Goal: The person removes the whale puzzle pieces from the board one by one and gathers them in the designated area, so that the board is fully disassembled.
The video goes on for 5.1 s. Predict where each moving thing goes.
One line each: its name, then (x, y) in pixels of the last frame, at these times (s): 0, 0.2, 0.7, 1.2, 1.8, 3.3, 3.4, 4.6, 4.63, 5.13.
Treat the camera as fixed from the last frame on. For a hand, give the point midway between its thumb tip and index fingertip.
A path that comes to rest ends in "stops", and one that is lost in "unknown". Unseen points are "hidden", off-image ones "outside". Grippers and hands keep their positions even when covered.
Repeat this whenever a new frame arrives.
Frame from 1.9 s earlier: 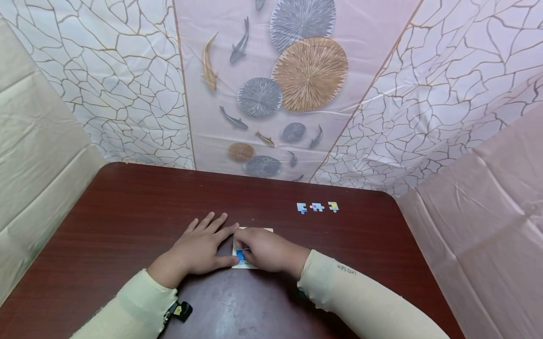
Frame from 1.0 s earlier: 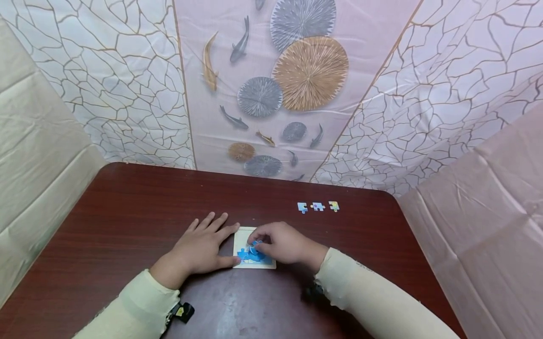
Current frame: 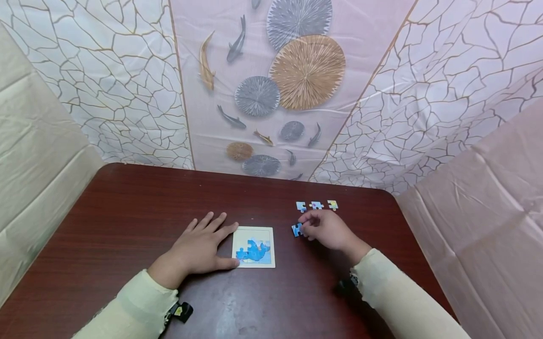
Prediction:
blue puzzle piece with whale back: (254, 247) (254, 247) (254, 247) (254, 247) (254, 247) (252, 245) (252, 245) (256, 240) (256, 239) (274, 231)
right hand: (305, 226) (309, 225) (311, 220) (310, 220) (290, 224) (260, 242) (260, 242) (264, 232) (264, 232) (280, 225)

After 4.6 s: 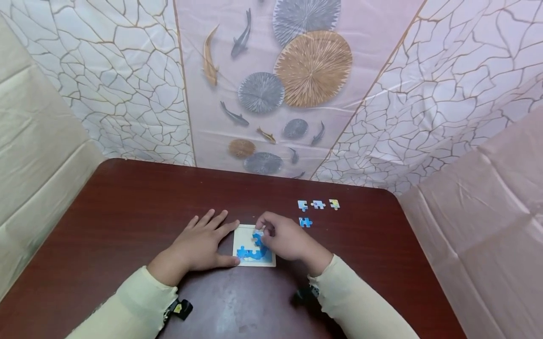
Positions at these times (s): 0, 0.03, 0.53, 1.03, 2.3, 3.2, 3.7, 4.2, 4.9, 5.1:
blue puzzle piece with whale back: (258, 238) (258, 238) (275, 230) (311, 220) (321, 220) stops
right hand: (265, 231) (266, 231) (282, 224) (318, 215) (328, 216) (313, 218) (286, 230) (273, 237) (270, 244) (270, 244)

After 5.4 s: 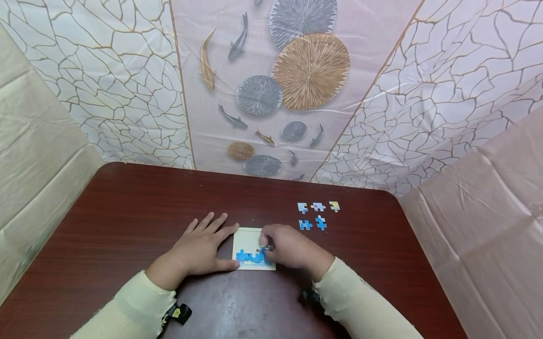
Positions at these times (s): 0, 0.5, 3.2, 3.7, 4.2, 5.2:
pale puzzle piece with whale tail: (265, 248) (264, 247) (339, 223) stops
right hand: (271, 249) (269, 246) (348, 219) (347, 218) (313, 222) (250, 255)

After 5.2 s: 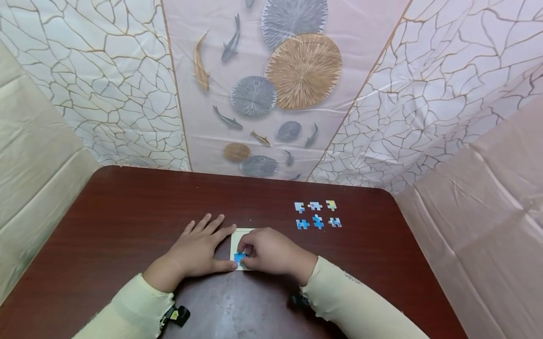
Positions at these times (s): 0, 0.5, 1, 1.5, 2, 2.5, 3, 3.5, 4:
blue corner puzzle piece with whale chin: (239, 258) (241, 258) (241, 258) (241, 257) (241, 258) (247, 259) (279, 245) (304, 240) (306, 242)
right hand: (247, 255) (245, 258) (244, 255) (244, 255) (249, 253) (257, 251) (284, 239) (309, 231) (310, 235)

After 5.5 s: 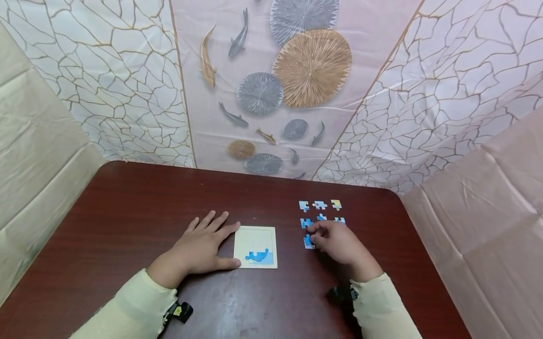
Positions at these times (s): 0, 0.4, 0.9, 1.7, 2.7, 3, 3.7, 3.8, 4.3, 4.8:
blue puzzle piece with whale belly: (255, 258) (255, 258) (255, 258) (252, 258) (253, 258) (253, 260) (266, 257) (270, 255) (303, 240) (327, 240)
right hand: (314, 234) (301, 234) (270, 241) (259, 251) (259, 258) (263, 259) (277, 255) (282, 253) (310, 235) (332, 232)

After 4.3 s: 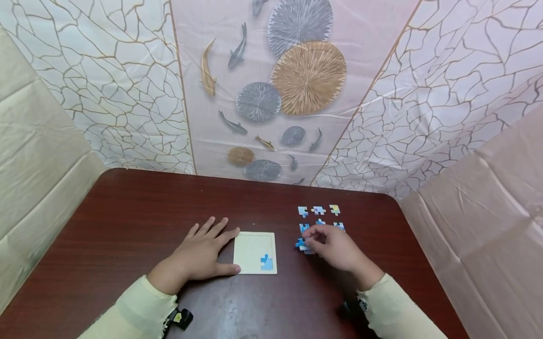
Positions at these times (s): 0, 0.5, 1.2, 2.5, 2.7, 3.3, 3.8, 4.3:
blue puzzle piece with whale belly: (302, 245) (326, 244) stops
light blue corner puzzle piece: (266, 264) (266, 264) (266, 264) (265, 262) (265, 262) (266, 263) (266, 261) (287, 241)
right hand: (309, 239) (331, 236) (330, 239) (273, 256) (273, 259) (273, 260) (273, 257) (292, 235)

